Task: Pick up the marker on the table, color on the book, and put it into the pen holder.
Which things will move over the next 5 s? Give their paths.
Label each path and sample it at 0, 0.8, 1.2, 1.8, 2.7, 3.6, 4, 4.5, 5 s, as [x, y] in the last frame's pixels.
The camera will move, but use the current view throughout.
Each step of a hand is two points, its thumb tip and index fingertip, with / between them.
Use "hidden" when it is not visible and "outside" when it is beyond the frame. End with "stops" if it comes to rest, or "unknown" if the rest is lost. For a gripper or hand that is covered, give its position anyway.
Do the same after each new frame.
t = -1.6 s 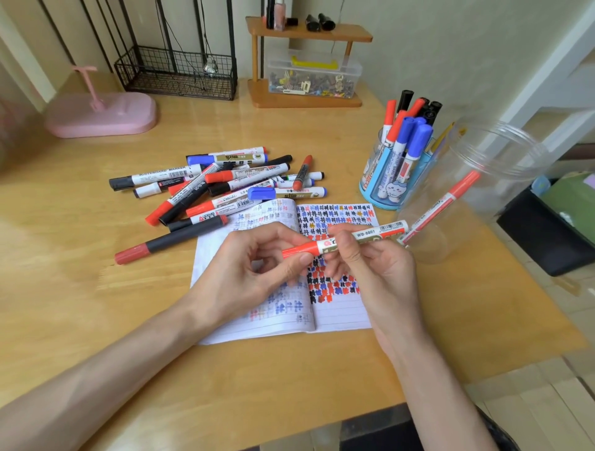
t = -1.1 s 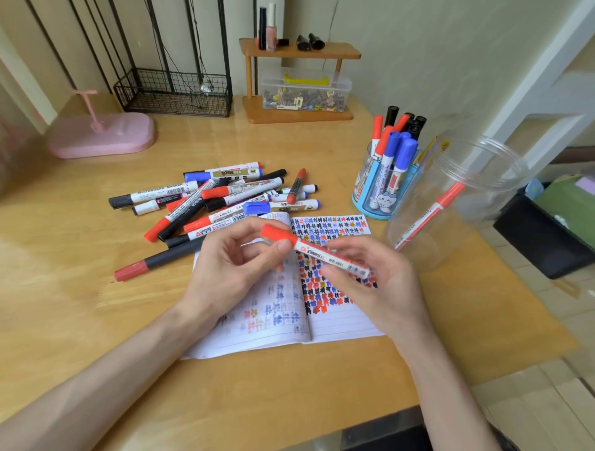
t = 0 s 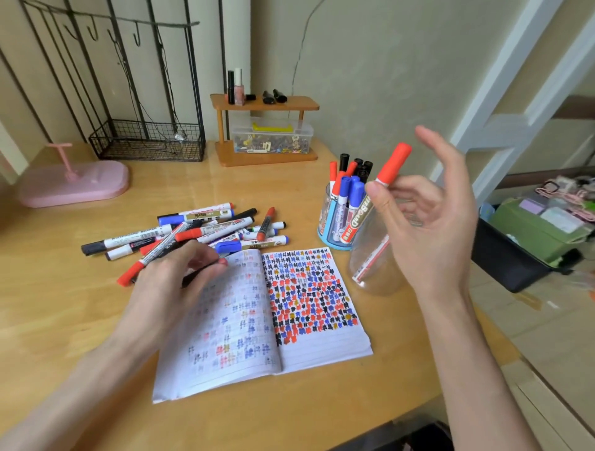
white marker with red cap: [376, 192] [433, 187] [400, 214] [376, 253] stops
black marker with red cap: [191, 277] [293, 270] [300, 265] [301, 266] [327, 279] [333, 299] [332, 307] stops
left hand: [223, 267]/[218, 264] [316, 262]/[313, 264] [312, 265]/[322, 263] [301, 279]/[313, 266] [282, 294]/[279, 315] [277, 292]/[274, 304] [281, 295]/[279, 306] [283, 296]/[278, 307] [285, 299]/[285, 300]
right hand: [371, 183]/[418, 135] [446, 175]/[482, 149] [402, 194]/[424, 176] [343, 236]/[359, 225] [329, 271]/[316, 285] [321, 295]/[320, 317] [317, 308]/[317, 317] [318, 307]/[319, 315] [313, 312]/[315, 318]

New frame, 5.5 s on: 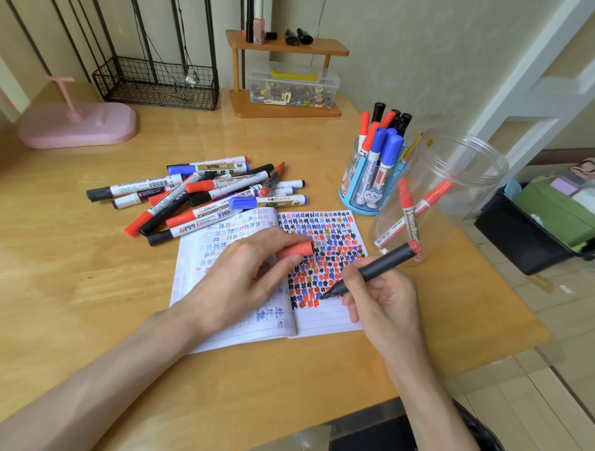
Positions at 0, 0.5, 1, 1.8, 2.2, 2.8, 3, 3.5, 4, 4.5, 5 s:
black marker with red cap: [370, 271] [390, 254] [357, 261] [332, 234] [369, 214] [444, 160] [452, 152] [513, 123] [425, 189] [405, 212] [405, 212]
white and gold marker with blue cap: [269, 202] [269, 202] [269, 202] [269, 202] [269, 202] [273, 183] [299, 198] [337, 248] [333, 243] [318, 241] [329, 243]
left hand: [299, 255]/[309, 238] [305, 267]/[303, 257] [306, 268]/[306, 257] [302, 251]/[297, 252] [263, 212]/[258, 195] [251, 193]/[249, 183] [272, 200]/[276, 186] [319, 239]/[326, 227] [317, 233]/[322, 224] [296, 228]/[300, 222] [295, 235]/[293, 232]
right hand: [345, 270]/[345, 275] [366, 246]/[360, 251] [338, 261]/[331, 263] [329, 257]/[337, 226] [359, 221]/[367, 201] [445, 161]/[467, 148] [460, 148]/[477, 138] [541, 111]/[548, 115] [447, 150]/[474, 131] [394, 189]/[408, 179] [325, 256]/[327, 240]

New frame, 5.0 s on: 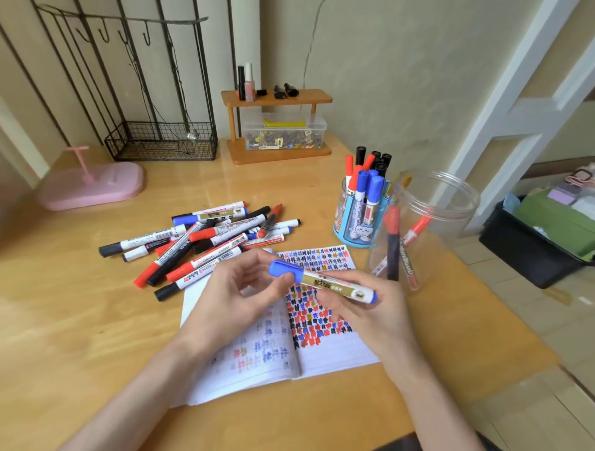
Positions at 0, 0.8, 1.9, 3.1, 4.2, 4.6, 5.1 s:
white and gold marker with blue cap: [324, 282] [339, 290] [341, 301] [396, 290] [368, 311] [365, 311] [361, 312]
left hand: [290, 278]/[288, 274] [311, 310]/[292, 333] [316, 317]/[307, 332] [285, 292]/[283, 306] [305, 316]/[302, 303] [301, 316]/[299, 305] [301, 317]/[299, 306]
right hand: [320, 295]/[322, 279] [332, 291]/[326, 294] [329, 285]/[344, 321] [374, 271]/[379, 297] [334, 311]/[353, 321] [334, 312]/[354, 326] [329, 314]/[350, 324]

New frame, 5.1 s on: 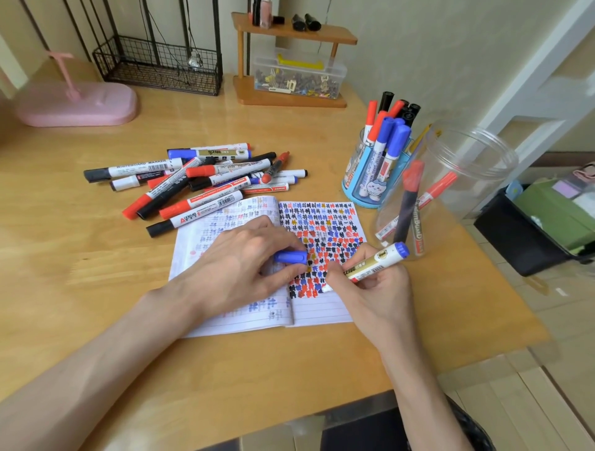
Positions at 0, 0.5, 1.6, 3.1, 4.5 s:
white and gold marker with blue cap: [366, 268] [367, 269] [376, 266] [348, 263] [382, 193]
left hand: [302, 267]/[300, 256] [302, 266]/[300, 256] [302, 265]/[300, 255] [315, 266]/[314, 250] [324, 242]/[330, 221]
right hand: [330, 268]/[351, 279] [329, 270]/[350, 281] [340, 264]/[354, 276] [337, 267]/[339, 253] [371, 199]/[384, 181]

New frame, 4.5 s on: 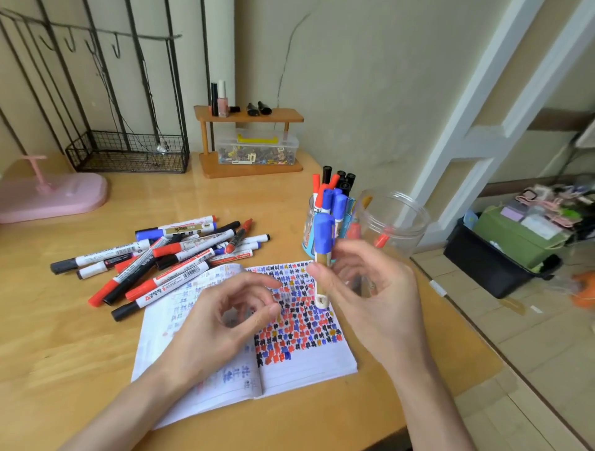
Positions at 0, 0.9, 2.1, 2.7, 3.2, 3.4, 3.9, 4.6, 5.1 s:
white and gold marker with blue cap: [322, 261] [386, 227] [362, 267] stops
white marker with black cap: [161, 290] [161, 290] [160, 290] [232, 294] [284, 295] [295, 306] [313, 313] [342, 300] [336, 320]
left hand: [280, 309]/[283, 289] [271, 298]/[280, 288] [165, 302]/[143, 283] [230, 310]/[224, 303] [240, 311]/[243, 322] [250, 321]/[249, 341] [270, 329]/[269, 338] [254, 319]/[260, 314] [268, 329]/[269, 318]
right hand: [311, 269]/[320, 253] [385, 208]/[398, 182] [265, 282]/[264, 265] [230, 285]/[234, 300] [272, 288]/[265, 318] [280, 299]/[275, 308] [288, 305]/[284, 327] [311, 298]/[310, 307] [300, 327]/[306, 336]

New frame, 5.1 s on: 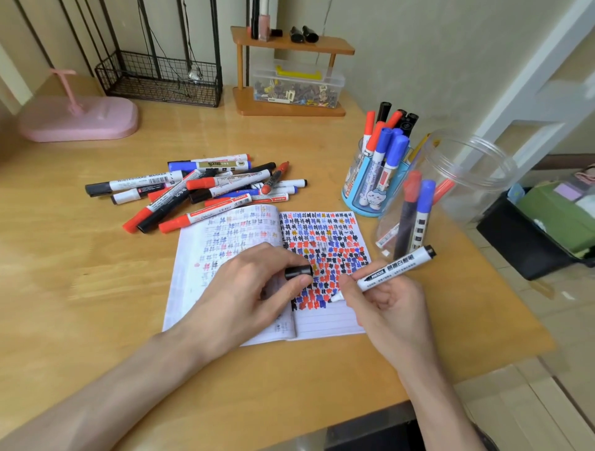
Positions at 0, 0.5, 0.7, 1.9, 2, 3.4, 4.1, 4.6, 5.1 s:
white marker with black cap: [383, 274] [381, 275] [385, 274] [397, 271] [401, 270] [358, 275] [327, 239] [468, 157] [515, 139]
left hand: [308, 275]/[308, 264] [307, 275]/[306, 265] [306, 274]/[305, 266] [304, 268]/[309, 256] [302, 271]/[309, 258] [300, 270]/[303, 265] [299, 261]/[279, 283] [368, 246]/[359, 242] [380, 228]/[378, 224]
right hand: [340, 278]/[347, 287] [339, 282]/[345, 289] [344, 279]/[351, 287] [355, 274]/[360, 281] [361, 270]/[363, 279] [315, 279]/[323, 271] [322, 267]/[331, 233] [460, 167]/[482, 159] [517, 128]/[519, 138]

